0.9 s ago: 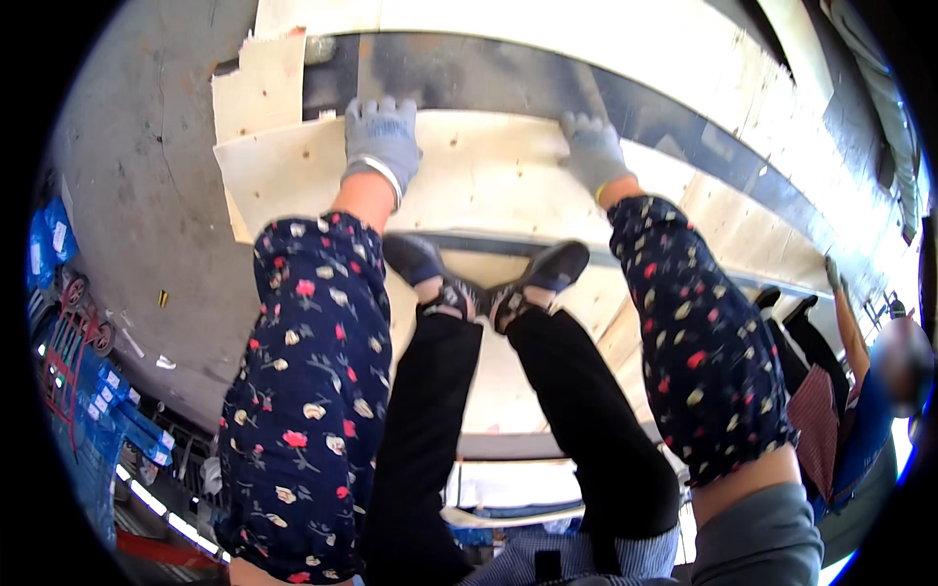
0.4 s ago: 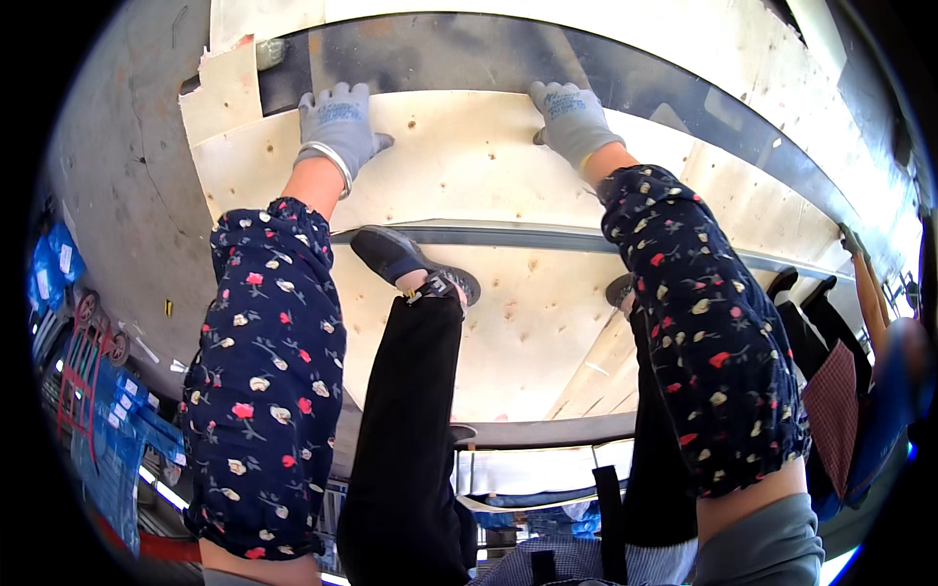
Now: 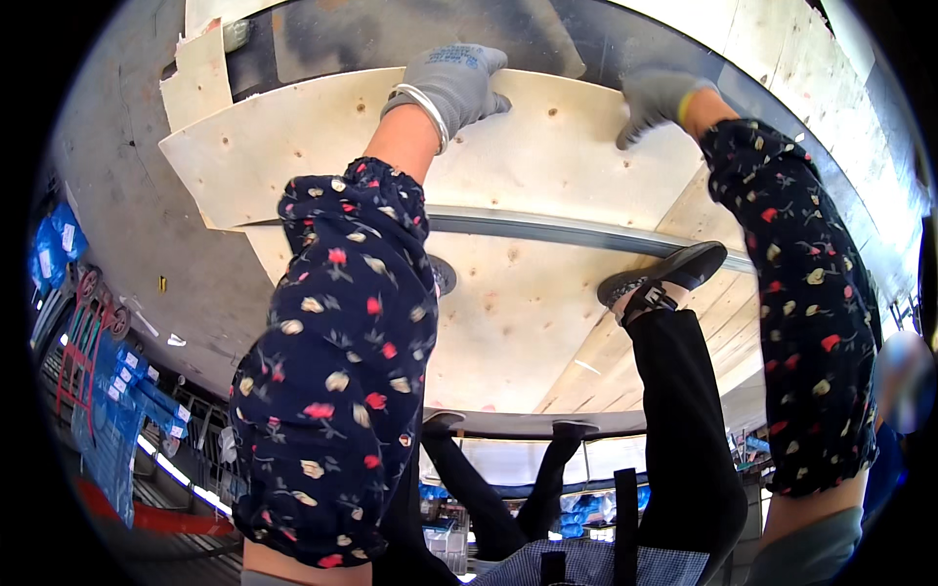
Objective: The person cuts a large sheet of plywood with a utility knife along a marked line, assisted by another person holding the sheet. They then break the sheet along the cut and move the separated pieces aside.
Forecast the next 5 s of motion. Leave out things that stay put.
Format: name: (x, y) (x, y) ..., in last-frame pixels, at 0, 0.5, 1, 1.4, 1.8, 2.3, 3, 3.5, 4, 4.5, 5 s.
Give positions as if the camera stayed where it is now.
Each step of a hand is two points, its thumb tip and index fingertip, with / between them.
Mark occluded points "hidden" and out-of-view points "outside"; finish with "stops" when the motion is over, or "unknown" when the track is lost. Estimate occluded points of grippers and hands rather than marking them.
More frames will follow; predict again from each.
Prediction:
long plywood strip with a red mark at one end: (535, 154) (589, 203) (660, 190) (665, 183) (689, 274) (698, 276) (805, 338) (799, 355) (768, 406) (827, 365) (849, 402)
left hand: (501, 104)/(489, 68) (511, 174)/(495, 147) (602, 169)/(598, 113) (647, 149)/(638, 123) (629, 317)/(636, 310) (604, 290)/(641, 241) (726, 413)/(760, 357) (651, 468)/(656, 449) (622, 488)/(625, 481) (732, 502)/(776, 465) (793, 546)/(818, 523)
right hand: (617, 137)/(616, 103) (629, 176)/(618, 148) (713, 185)/(707, 138) (731, 190)/(736, 177) (724, 319)/(725, 292) (711, 309)/(717, 284) (798, 359)/(806, 335) (769, 356)/(762, 351) (734, 420)/(729, 426) (788, 389)/(800, 379) (808, 419)/(819, 409)

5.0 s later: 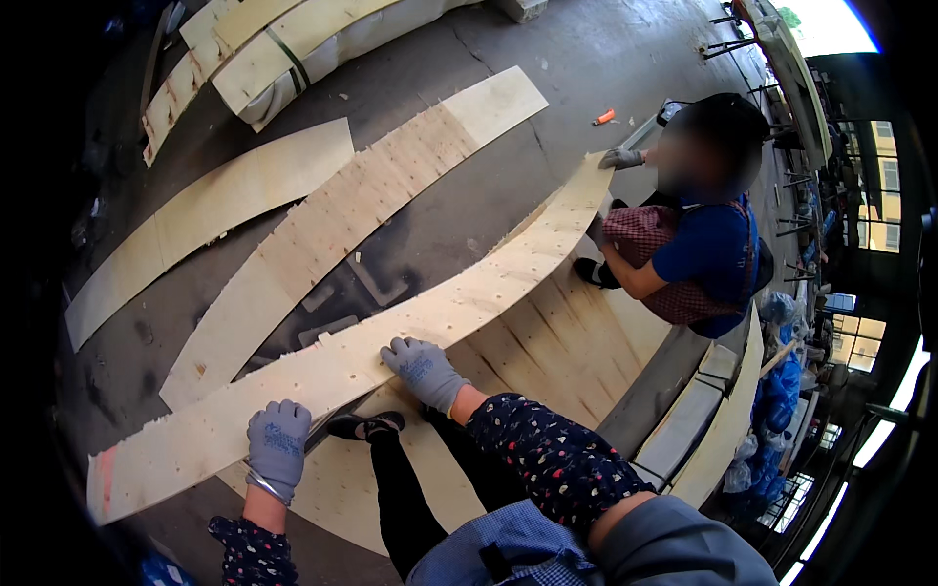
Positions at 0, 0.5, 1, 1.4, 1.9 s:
long plywood strip with a red mark at one end: (393, 331) (469, 324) (393, 344) (365, 371) (402, 369)
left hand: (297, 434)/(299, 419) (353, 468)/(343, 457) (363, 463)/(353, 456) (323, 456)/(323, 446) (309, 437)/(303, 427)
right hand: (402, 366)/(394, 358) (406, 372)/(400, 375) (437, 425)/(461, 409) (347, 478)/(326, 476) (344, 407)/(352, 413)

